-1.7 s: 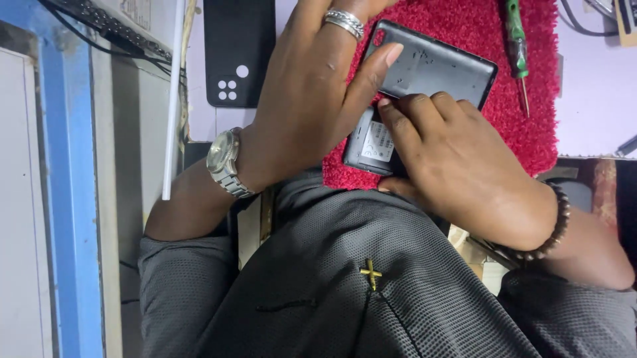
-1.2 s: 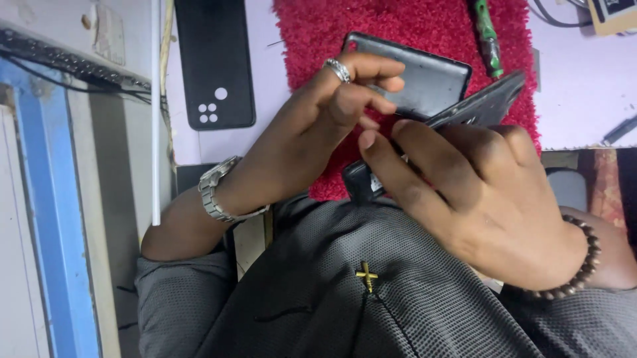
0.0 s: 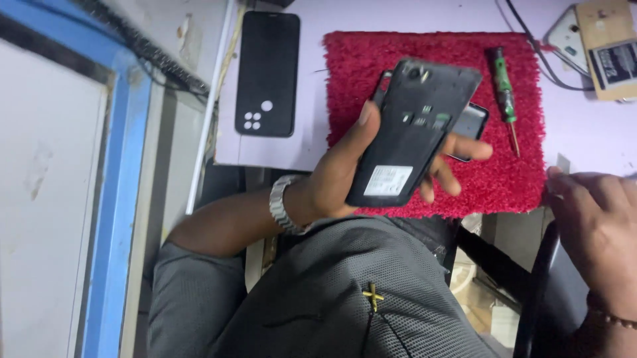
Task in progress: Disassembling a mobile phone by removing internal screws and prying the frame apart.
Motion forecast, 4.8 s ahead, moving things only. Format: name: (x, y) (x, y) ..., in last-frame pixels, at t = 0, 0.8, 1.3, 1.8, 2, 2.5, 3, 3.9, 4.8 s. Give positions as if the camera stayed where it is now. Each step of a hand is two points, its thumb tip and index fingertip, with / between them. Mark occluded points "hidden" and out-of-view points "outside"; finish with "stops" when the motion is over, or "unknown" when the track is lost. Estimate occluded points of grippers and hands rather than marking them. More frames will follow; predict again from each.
black phone without back cover: (412, 134) (423, 154) (426, 158) (426, 164) (426, 166) (413, 194) (415, 186) (424, 182) (426, 181)
small gray metal pry tool: (563, 164) (563, 164) (563, 164) (580, 169) (588, 162) (575, 159) (543, 150) (528, 145) (527, 146)
left hand: (369, 108)/(468, 109) (388, 126)/(479, 138) (391, 123)/(479, 147) (393, 124)/(485, 154) (394, 124)/(486, 156) (422, 172)/(479, 136) (437, 193)/(484, 149) (442, 208)/(484, 153) (432, 212)/(474, 170)
right hand: (546, 189)/(553, 174) (571, 200)/(586, 182) (619, 186)/(617, 183) (584, 177)/(575, 173) (567, 178)/(579, 169) (597, 164)/(589, 153) (518, 168)/(509, 166) (512, 184)/(490, 188) (498, 172)/(495, 162)

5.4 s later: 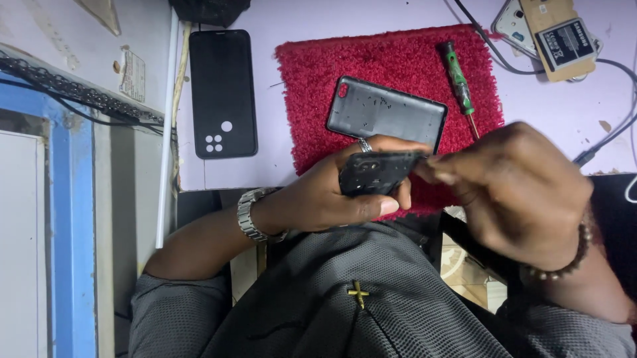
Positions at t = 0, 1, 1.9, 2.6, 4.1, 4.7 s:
black phone without back cover: (376, 176) (380, 190) (373, 196) (371, 192) stops
small gray metal pry tool: (426, 161) (426, 185) (415, 189) (411, 179) stops
left hand: (390, 207)/(428, 151) (387, 223)/(430, 174) (386, 227)/(427, 177) (386, 217)/(428, 174) (383, 211)/(427, 170) (386, 217)/(426, 173)
right hand: (456, 160)/(445, 176) (437, 194)/(446, 186) (426, 191)/(428, 195) (430, 189)/(422, 187) (433, 177)/(422, 181) (433, 192)/(424, 183)

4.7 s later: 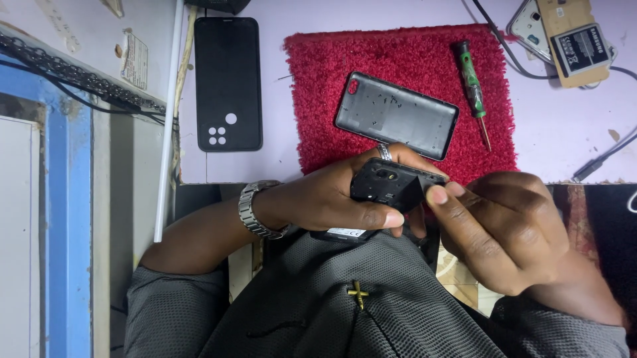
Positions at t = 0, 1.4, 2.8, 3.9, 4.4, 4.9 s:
black phone without back cover: (383, 196) (394, 201) (368, 196) (322, 130) (310, 117) (313, 114)
small gray metal pry tool: (427, 184) (433, 191) (417, 164) (407, 167) (381, 187) (383, 183)
left hand: (400, 223)/(441, 178) (399, 234)/(430, 195) (366, 145)/(424, 200) (331, 149)/(360, 66) (335, 128)/(371, 100) (341, 124)/(373, 99)
right hand: (449, 199)/(442, 190) (448, 189)/(443, 182) (429, 160)/(427, 159) (403, 179)/(409, 171) (371, 197)/(374, 215) (373, 192)/(397, 211)

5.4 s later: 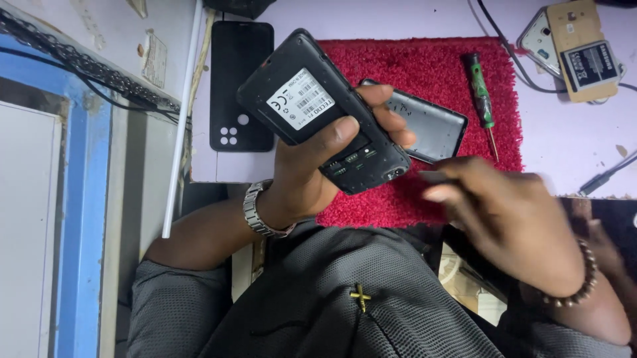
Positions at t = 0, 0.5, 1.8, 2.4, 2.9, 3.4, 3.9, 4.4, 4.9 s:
black phone without back cover: (324, 111) (340, 120) (344, 123) (346, 118) (347, 122) (361, 132) (378, 154) (382, 160) (381, 148)
small gray metal pry tool: (434, 177) (427, 161) (419, 167) (421, 176) (417, 185) (436, 179) (434, 177) (438, 182) (433, 166)
left hand: (355, 125)/(386, 91) (372, 131)/(401, 100) (380, 138)/(410, 111) (376, 136)/(413, 113) (378, 138)/(416, 119) (391, 153)/(423, 125) (406, 178)/(425, 147) (408, 183)/(421, 147) (400, 168)/(434, 120)
right hand: (433, 202)/(432, 181) (438, 183)/(438, 165) (431, 180)/(439, 176) (432, 184)/(421, 189) (430, 190)/(416, 207) (450, 190)/(447, 190) (448, 189)/(445, 186) (452, 186)/(434, 204) (443, 176)/(448, 171)

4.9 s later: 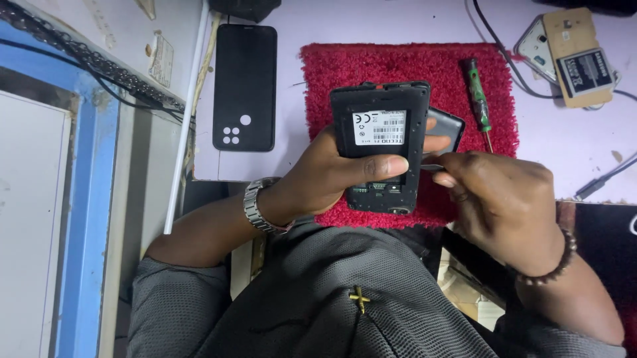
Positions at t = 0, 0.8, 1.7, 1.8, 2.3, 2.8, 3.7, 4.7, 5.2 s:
black phone without back cover: (380, 147) (396, 177) (394, 175) (394, 176) (396, 178) (399, 180) (395, 175) (389, 172) (383, 151)
small gray metal pry tool: (431, 167) (456, 158) (460, 154) (460, 154) (462, 154) (466, 153) (446, 181) (477, 151) (440, 159)
left hand: (398, 165)/(432, 122) (415, 198)/(440, 183) (414, 194)/(442, 171) (414, 194)/(443, 173) (411, 197)/(439, 179) (414, 199)/(437, 184) (410, 188)/(417, 178) (403, 166)/(434, 162) (383, 133)/(411, 118)
right hand: (441, 176)/(445, 172) (472, 170)/(457, 169) (474, 162)/(457, 170) (474, 163)/(455, 169) (473, 156)/(468, 157) (477, 160)/(459, 173) (429, 201)/(453, 195) (467, 167)/(461, 161) (427, 171)/(423, 170)

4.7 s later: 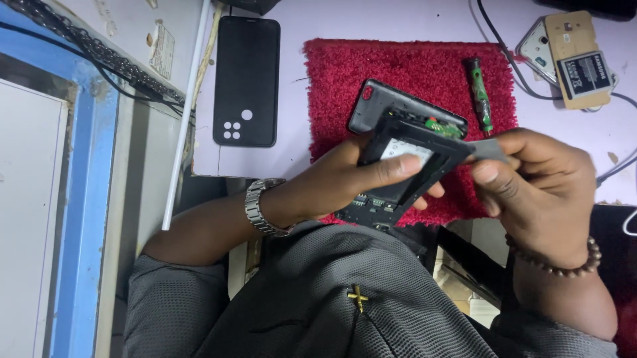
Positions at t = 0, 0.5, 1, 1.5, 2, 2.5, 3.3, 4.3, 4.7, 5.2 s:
black phone without back cover: (398, 171) (391, 149) (386, 148) (383, 148) (381, 137) (353, 114) (434, 168) (396, 158) (399, 162) (394, 165)
small gray metal pry tool: (486, 151) (447, 159) (434, 165) (433, 164) (437, 163) (441, 146) hidden (468, 150) (456, 144) (448, 149)
left hand: (414, 165)/(442, 161) (394, 131)/(419, 116) (382, 124)/(401, 139) (376, 123)/(396, 133) (369, 116)/(389, 113) (328, 96)/(385, 71) (362, 86)/(389, 88) (409, 156)/(394, 105) (410, 164)/(394, 109) (407, 173)/(382, 119)
right hand: (476, 167)/(468, 160) (434, 170)/(430, 169) (415, 173)/(422, 189) (414, 174)/(419, 184) (425, 175)/(421, 173) (435, 155)/(431, 122) (495, 170)/(492, 128) (468, 158)/(463, 154) (467, 147)/(451, 158) (456, 156)/(452, 163)

